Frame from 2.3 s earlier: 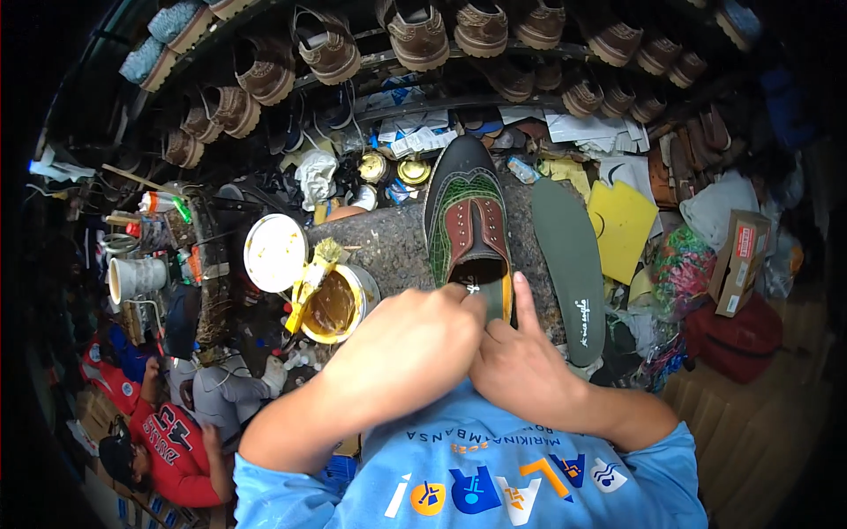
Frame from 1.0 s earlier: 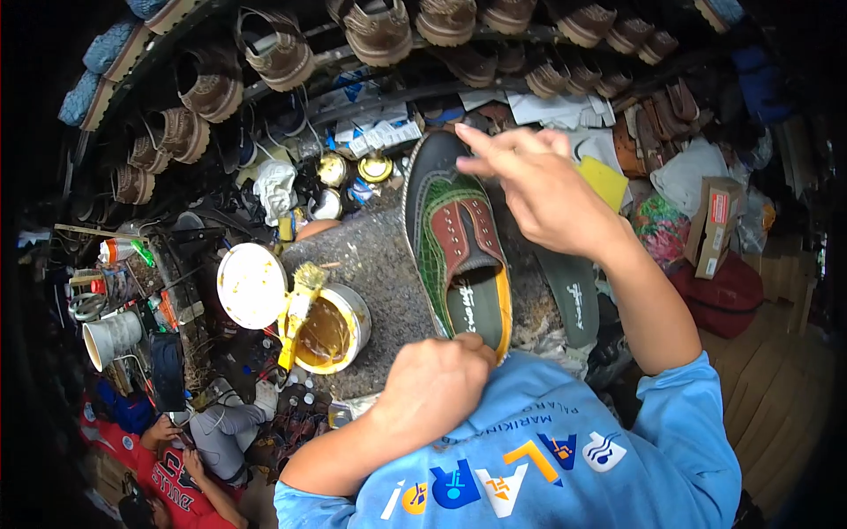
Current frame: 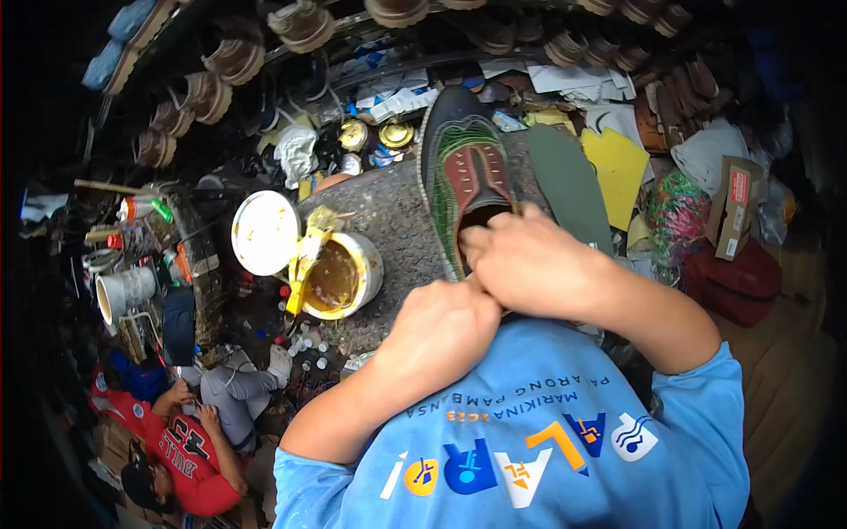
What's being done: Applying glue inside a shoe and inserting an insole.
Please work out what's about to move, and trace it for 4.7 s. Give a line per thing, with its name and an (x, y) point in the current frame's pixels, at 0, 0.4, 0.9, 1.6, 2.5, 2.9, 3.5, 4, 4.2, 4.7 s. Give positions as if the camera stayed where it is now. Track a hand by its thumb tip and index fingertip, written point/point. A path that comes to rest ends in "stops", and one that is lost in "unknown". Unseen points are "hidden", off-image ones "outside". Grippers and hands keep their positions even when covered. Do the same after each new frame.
green, brown and black wingtip shoe: (468, 185) (466, 175) (459, 170) (460, 175) (467, 188) (472, 193) (470, 189) (478, 191) (469, 205) (464, 204)
yellow-handled glue brush: (306, 257) (306, 257) (306, 257) (306, 257) (306, 257) (306, 257) (306, 257) (288, 265) (227, 308) (282, 272)
left hand: (477, 318)/(471, 315) (423, 287)/(430, 260) (451, 243)/(446, 238) (443, 261)/(434, 260) (456, 330)/(464, 313) (466, 338)/(476, 330) (314, 280)/(304, 249) (275, 299)/(260, 276) (183, 348)/(190, 332) (224, 281)/(241, 287)
right hand: (493, 279)/(497, 266) (481, 313)/(482, 304) (472, 313)/(469, 305) (482, 308)/(480, 302) (521, 267)/(529, 263) (524, 264)/(530, 256) (489, 320)/(489, 312) (489, 287)/(495, 267) (490, 201)/(485, 182) (491, 185)/(487, 181)

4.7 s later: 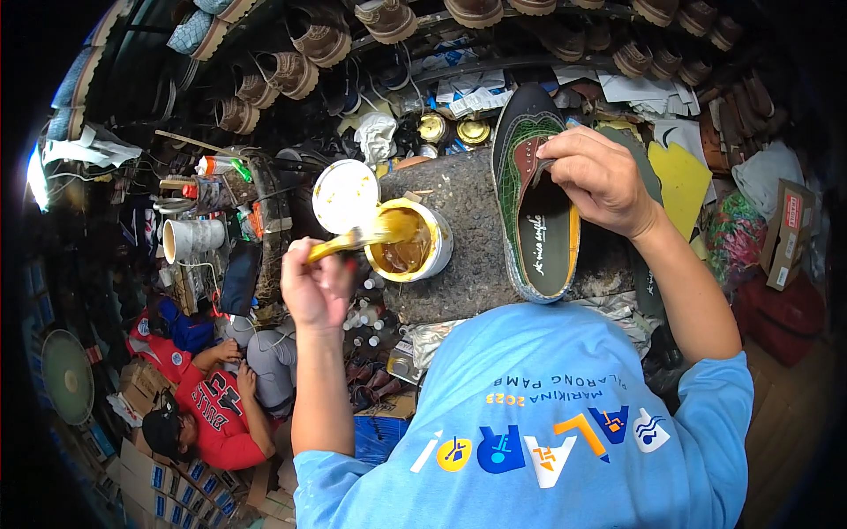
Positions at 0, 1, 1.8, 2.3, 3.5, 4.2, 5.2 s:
green, brown and black wingtip shoe: (532, 192) (526, 193) (533, 194) (543, 195) (530, 197) (530, 192) (550, 206)
yellow-handled glue brush: (355, 239) (462, 291) (520, 232) (519, 232) (514, 246) (503, 243) (521, 236)
left hand: (298, 240)/(314, 248) (419, 328)/(422, 292) (514, 240)/(521, 228) (517, 254)/(522, 248) (516, 240)/(518, 240) (492, 258)/(512, 241) (491, 254)/(528, 249)
right hand: (558, 178)/(554, 172) (541, 175)/(523, 172) (557, 182)/(536, 179) (549, 180)/(525, 178) (558, 187)/(540, 184) (553, 190)/(538, 186) (551, 182)/(525, 177)

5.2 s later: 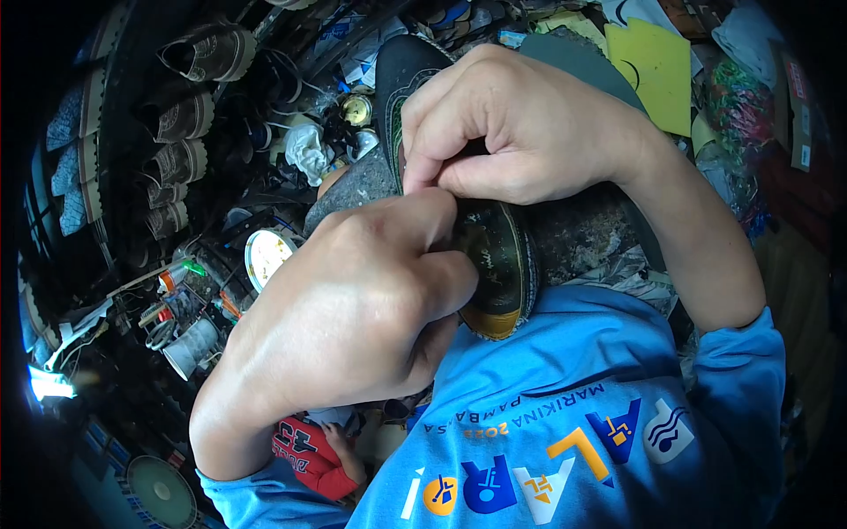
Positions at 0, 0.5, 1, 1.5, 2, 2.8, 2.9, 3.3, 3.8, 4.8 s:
green, brown and black wingtip shoe: (470, 209) (458, 198) (445, 198) (446, 198) (453, 204) (454, 205) (453, 203) (439, 207) (427, 200) (447, 204)
yellow-handled glue brush: (445, 265) (456, 254) (465, 254) (458, 267) (471, 296) (453, 262) (468, 290) (438, 255) (456, 323) (475, 265)
left hand: (411, 312)/(457, 286) (447, 331)/(475, 295) (461, 318)/(484, 288) (458, 342)/(472, 314) (457, 355)/(477, 332) (470, 304)/(461, 291) (476, 341)/(482, 327) (444, 262)/(436, 267) (467, 322)/(477, 310) (480, 335)/(499, 309)
right hand: (457, 174)/(419, 183) (453, 174)/(427, 187) (459, 173)/(431, 187) (457, 176)/(432, 189) (451, 179)/(425, 192) (447, 177)/(421, 193) (443, 180)/(417, 193) (455, 182)/(427, 192) (473, 178)/(441, 189) (458, 177)/(430, 191)

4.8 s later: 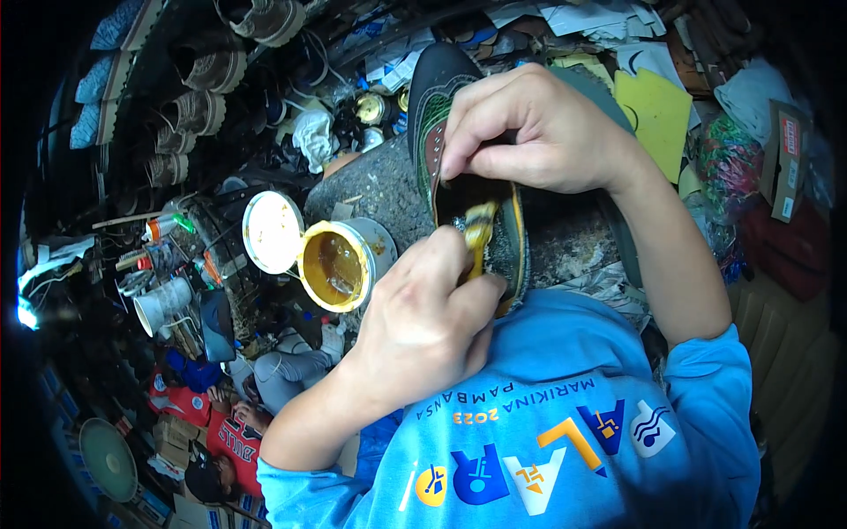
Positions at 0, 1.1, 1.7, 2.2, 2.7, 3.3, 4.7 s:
green, brown and black wingtip shoe: hidden hidden hidden hidden (440, 188) (451, 170) (424, 188)
yellow-handled glue brush: (475, 245) (231, 303) (271, 297) (266, 306) (332, 270) (339, 264) (338, 259)
left hand: (470, 314)/(493, 286) (191, 355)/(212, 338) (239, 336)/(251, 324) (241, 337)/(240, 328) (310, 281)/(318, 270) (317, 279)/(327, 280) (322, 275)/(327, 264)

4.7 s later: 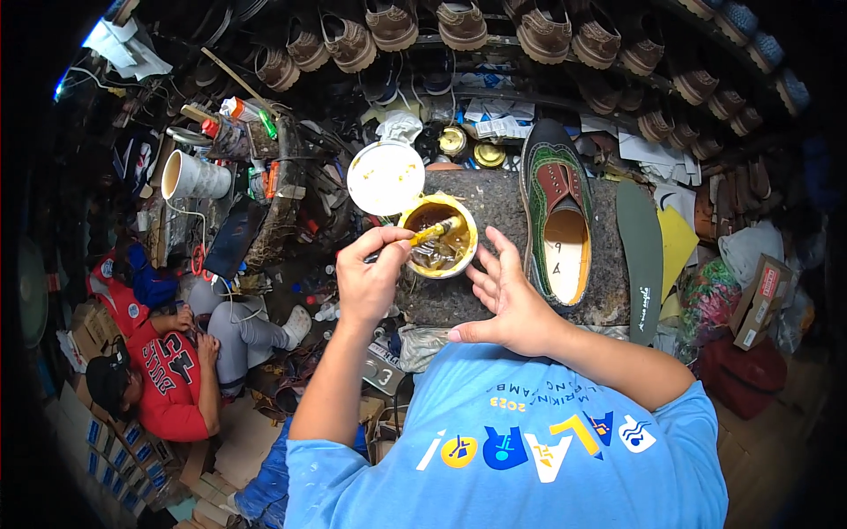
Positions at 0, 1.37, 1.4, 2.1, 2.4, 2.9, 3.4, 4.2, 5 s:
yellow-handled glue brush: (423, 237) (429, 245) (429, 245) (396, 305) (141, 217) hidden (559, 282) (572, 239) (572, 258)
left hand: (401, 242)/(409, 236) (410, 253)/(415, 259) (408, 251)/(415, 259) (335, 286)/(357, 301) (78, 300)/(121, 316) unknown
right hand: (451, 337)/(492, 229) (448, 325)/(493, 225) (448, 325)/(493, 224) (583, 264)/(606, 215) (541, 304)/(576, 272) (559, 314)/(585, 278) (554, 313)/(581, 269) (562, 328)/(592, 270) (550, 325)/(582, 275)

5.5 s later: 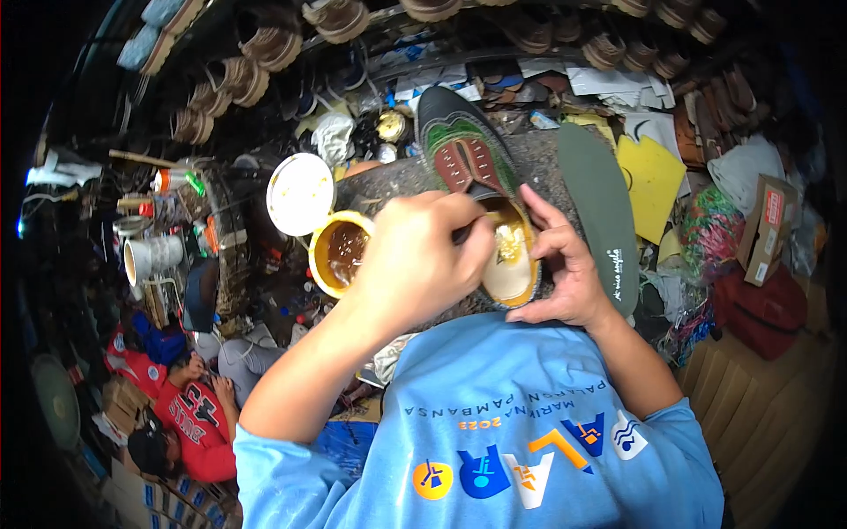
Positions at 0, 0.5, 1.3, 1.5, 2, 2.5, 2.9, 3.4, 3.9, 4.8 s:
green, brown and black wingtip shoe: (476, 188) (476, 174) (477, 196) (479, 197) (477, 194) (475, 190) (489, 206) (475, 204) (463, 210) (480, 219)
yellow-handled glue brush: (492, 238) (488, 232) (481, 222) (468, 226) (469, 246) (468, 228) (468, 214) (247, 369) (339, 261) (152, 321)
left hand: (478, 226)/(475, 220) (489, 261)/(492, 255) (442, 257)/(477, 247) (444, 271)/(472, 245) (453, 293)/(467, 265) (476, 228)/(472, 214) (466, 246)/(466, 243) (158, 411)/(159, 366) (302, 277)/(307, 271) (129, 382)/(124, 344)
right hand: (507, 318)/(529, 253) (516, 323)/(543, 254) (494, 324)/(517, 264) (490, 320)/(513, 261) (511, 238)/(522, 198) (459, 167)/(458, 149) (450, 172)/(451, 160) (462, 171)/(457, 161) (483, 192)/(467, 190) (501, 184)/(486, 187)

